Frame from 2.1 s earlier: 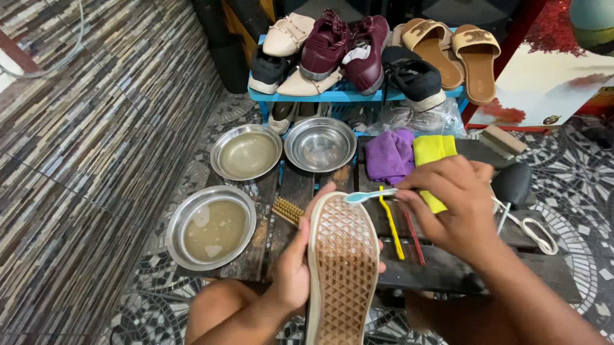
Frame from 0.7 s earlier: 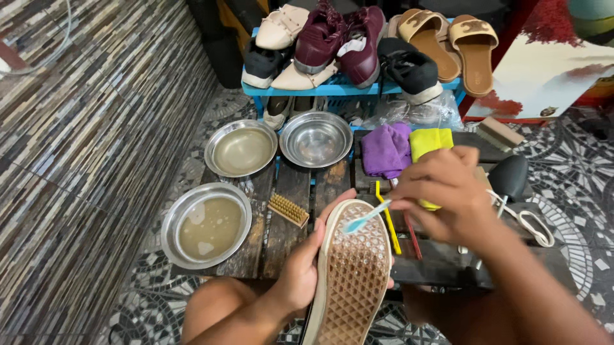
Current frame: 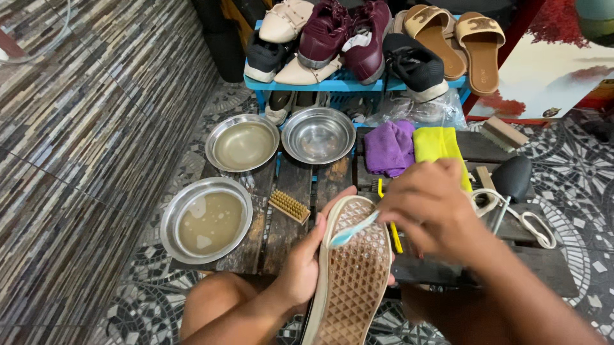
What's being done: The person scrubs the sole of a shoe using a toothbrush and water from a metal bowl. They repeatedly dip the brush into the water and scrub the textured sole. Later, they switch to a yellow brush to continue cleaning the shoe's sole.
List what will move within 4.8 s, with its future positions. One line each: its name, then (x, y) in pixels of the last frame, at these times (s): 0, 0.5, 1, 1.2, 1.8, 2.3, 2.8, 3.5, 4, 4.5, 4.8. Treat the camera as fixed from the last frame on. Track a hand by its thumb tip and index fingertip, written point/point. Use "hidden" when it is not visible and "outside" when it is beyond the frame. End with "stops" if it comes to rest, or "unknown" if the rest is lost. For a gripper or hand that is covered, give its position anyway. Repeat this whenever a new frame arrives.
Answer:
white and light-blue toothbrush: (367, 221) (378, 212) (373, 231) (365, 238) (373, 237) (392, 229) (404, 215) (396, 232) (379, 207) (379, 198) (382, 193)
left hand: (321, 217)/(355, 189) (332, 217)/(368, 197) (330, 220)/(367, 199) (330, 225)/(367, 198) (319, 218)/(354, 191) (307, 213)/(341, 180) (304, 210)/(339, 180) (304, 213)/(340, 183) (313, 217)/(351, 186) (327, 223)/(364, 197) (325, 222)/(361, 195)
right hand: (378, 219)/(379, 214) (389, 205)/(390, 198) (383, 227)/(384, 221) (374, 233)/(378, 233) (388, 229)/(384, 222) (404, 224)/(405, 222) (414, 207)/(418, 206) (409, 221)/(411, 219) (392, 201)/(395, 197) (393, 191)/(398, 193) (395, 185)/(397, 184)

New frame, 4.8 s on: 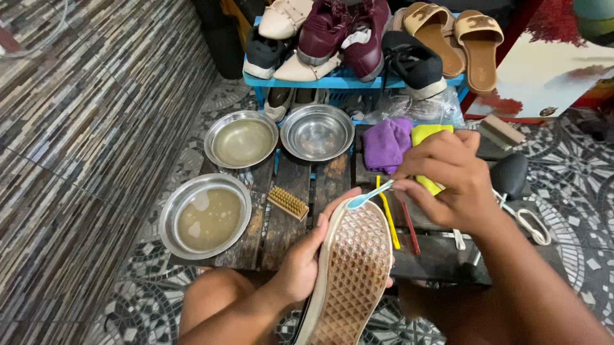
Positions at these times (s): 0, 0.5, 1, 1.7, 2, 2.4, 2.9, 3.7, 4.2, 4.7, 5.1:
sneaker with brown waffle sole: (350, 282) (345, 274) (347, 275) (343, 270) (337, 267) (343, 267) (339, 266) (339, 268) (340, 265) (337, 270) (342, 276)
white and light-blue toothbrush: (381, 189) (372, 198) (376, 193) (372, 190) (379, 196) (377, 200) (357, 206) (362, 197) (364, 201) (370, 210) (364, 213)
left hand: (324, 217)/(359, 191) (315, 216)/(349, 185) (314, 218)/(349, 185) (304, 213)/(335, 179) (296, 212)/(322, 174) (305, 212)/(330, 176) (296, 210)/(325, 174) (294, 207)/(325, 175) (294, 206)/(325, 173) (290, 206)/(322, 174) (297, 212)/(328, 177)
right hand: (393, 181)/(396, 180) (385, 197)/(387, 194) (387, 191)/(388, 187) (393, 188)/(395, 189) (401, 198)/(400, 196) (397, 198)/(399, 199) (371, 206)/(378, 207) (377, 198)/(381, 198) (386, 195)/(386, 198) (389, 208)/(394, 201) (380, 213)/(382, 211)

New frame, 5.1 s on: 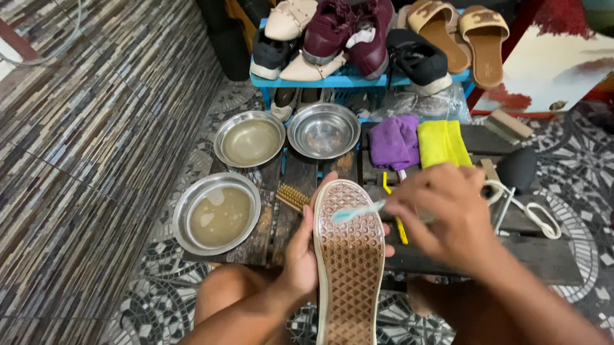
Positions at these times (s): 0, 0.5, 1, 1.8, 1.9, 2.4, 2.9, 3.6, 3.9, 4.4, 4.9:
sneaker with brown waffle sole: (350, 269) (350, 271) (351, 268) (352, 269) (351, 268) (356, 270) (361, 272) (350, 266) (359, 270) (345, 264) (362, 274)
white and light-blue toothbrush: (371, 208) (391, 185) (383, 197) (389, 195) (399, 191) (395, 206) (393, 208) (396, 198) (378, 188) (389, 194) (361, 197)
left hand: (305, 208)/(335, 174) (307, 207)/(336, 174) (308, 207)/(335, 173) (308, 206)/(336, 174) (307, 206)/(336, 172) (315, 210)/(345, 175) (323, 212)/(354, 184) (309, 201)/(339, 171) (320, 209)/(351, 182) (300, 201)/(326, 172) (326, 211)/(354, 186)
right hand: (387, 208)/(389, 206) (411, 180)/(415, 185) (400, 193)/(407, 191) (407, 194)/(411, 189) (418, 187)/(423, 183) (412, 199)/(410, 193) (409, 203)/(408, 198) (414, 192)/(417, 192) (393, 186)/(396, 180) (409, 193)/(411, 194) (376, 198)/(376, 196)

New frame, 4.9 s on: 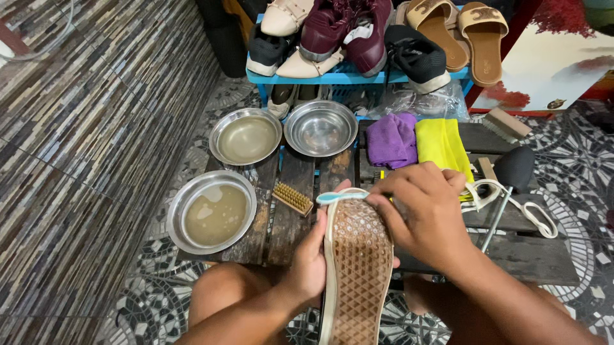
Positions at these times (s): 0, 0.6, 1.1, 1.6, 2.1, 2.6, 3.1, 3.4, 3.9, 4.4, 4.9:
sneaker with brown waffle sole: (357, 274) (353, 270) (334, 261) (341, 266) (339, 269) (341, 266) (350, 273) (352, 275) (344, 269) (339, 265) (336, 263)
white and light-blue toothbrush: (356, 196) (365, 187) (383, 194) (366, 197) (387, 206) (389, 222) (373, 216) (369, 212) (384, 191) (371, 213) (394, 189)
left hand: (321, 211)/(349, 184) (313, 210)/(343, 181) (286, 198)/(313, 165) (298, 201)/(330, 172) (303, 201)/(333, 172) (307, 200)/(337, 173) (320, 209)/(358, 184) (322, 211)/(362, 189) (312, 202)/(344, 177) (305, 200)/(336, 174) (301, 198)/(330, 169)
right hand: (371, 197)/(372, 195) (380, 187)/(385, 189) (402, 195)/(402, 196) (384, 198)/(385, 194) (399, 203)/(401, 201) (402, 216)/(400, 217) (386, 207)/(389, 201) (384, 210)/(387, 203) (395, 186)/(399, 187) (386, 206)/(388, 208) (411, 182)/(409, 182)

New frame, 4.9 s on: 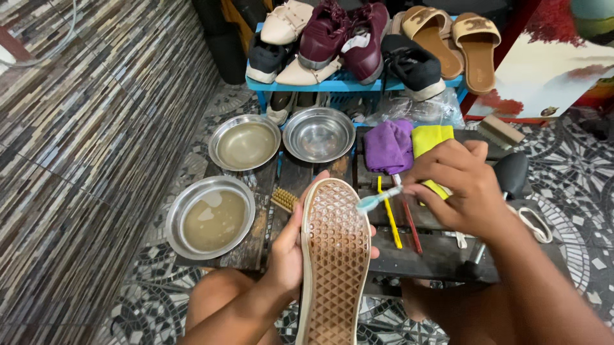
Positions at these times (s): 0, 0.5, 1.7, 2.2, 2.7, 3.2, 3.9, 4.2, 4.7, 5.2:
sneaker with brown waffle sole: (334, 266) (313, 239) (330, 217) (238, 189) (191, 258) (181, 259) (183, 256) (186, 254) stops
white and light-blue toothbrush: (390, 193) (392, 172) (365, 233) (364, 176) (252, 208) (238, 213) (250, 208) (253, 215) stops
left hand: (299, 203)/(327, 174) (264, 202)/(276, 159) (327, 231)/(339, 200) (201, 162)/(268, 154) (135, 235)/(200, 217) (129, 237)/(191, 220) (131, 236)/(194, 220) (138, 235)/(195, 217) (139, 234)/(197, 216) (138, 231)/(201, 215)
right hand: (407, 186)/(405, 186) (408, 178)/(395, 176) (332, 257)/(338, 205) (369, 209)/(351, 194) (272, 207)/(273, 200) (245, 202)/(245, 201) (267, 216)/(270, 214) (276, 224)/(282, 225) (274, 222)/(284, 225) (272, 232)/(286, 236)

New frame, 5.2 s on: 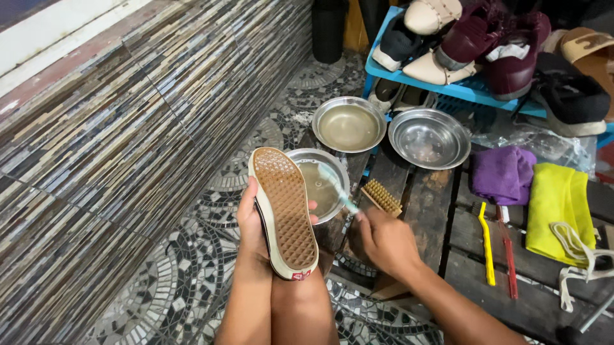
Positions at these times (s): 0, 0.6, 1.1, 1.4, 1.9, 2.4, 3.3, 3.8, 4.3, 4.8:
sneaker with brown waffle sole: (284, 213) (284, 211) (263, 207) (266, 209) (275, 209) (275, 210) (327, 147) (323, 148) (317, 150) (318, 149)
white and light-blue toothbrush: (342, 195) (347, 193) (349, 170) (346, 165) (362, 164) (365, 174) (383, 142) (366, 134) stops
left hand: (250, 177)/(300, 181) (252, 179)/(296, 179) (229, 178)/(268, 174) (237, 179)/(274, 177) (245, 177)/(284, 177) (241, 179)/(279, 174) (296, 100)/(336, 97) (297, 112)/(334, 116) (289, 115)/(329, 118) (289, 115)/(331, 119)
right hand: (358, 219)/(367, 227) (363, 214)/(365, 226) (345, 196)/(354, 202) (341, 197)/(350, 195) (356, 199)/(364, 196) (374, 200)/(385, 207) (394, 161)/(399, 154) (374, 136)/(384, 136) (373, 145)/(383, 142) (375, 151)/(384, 151)

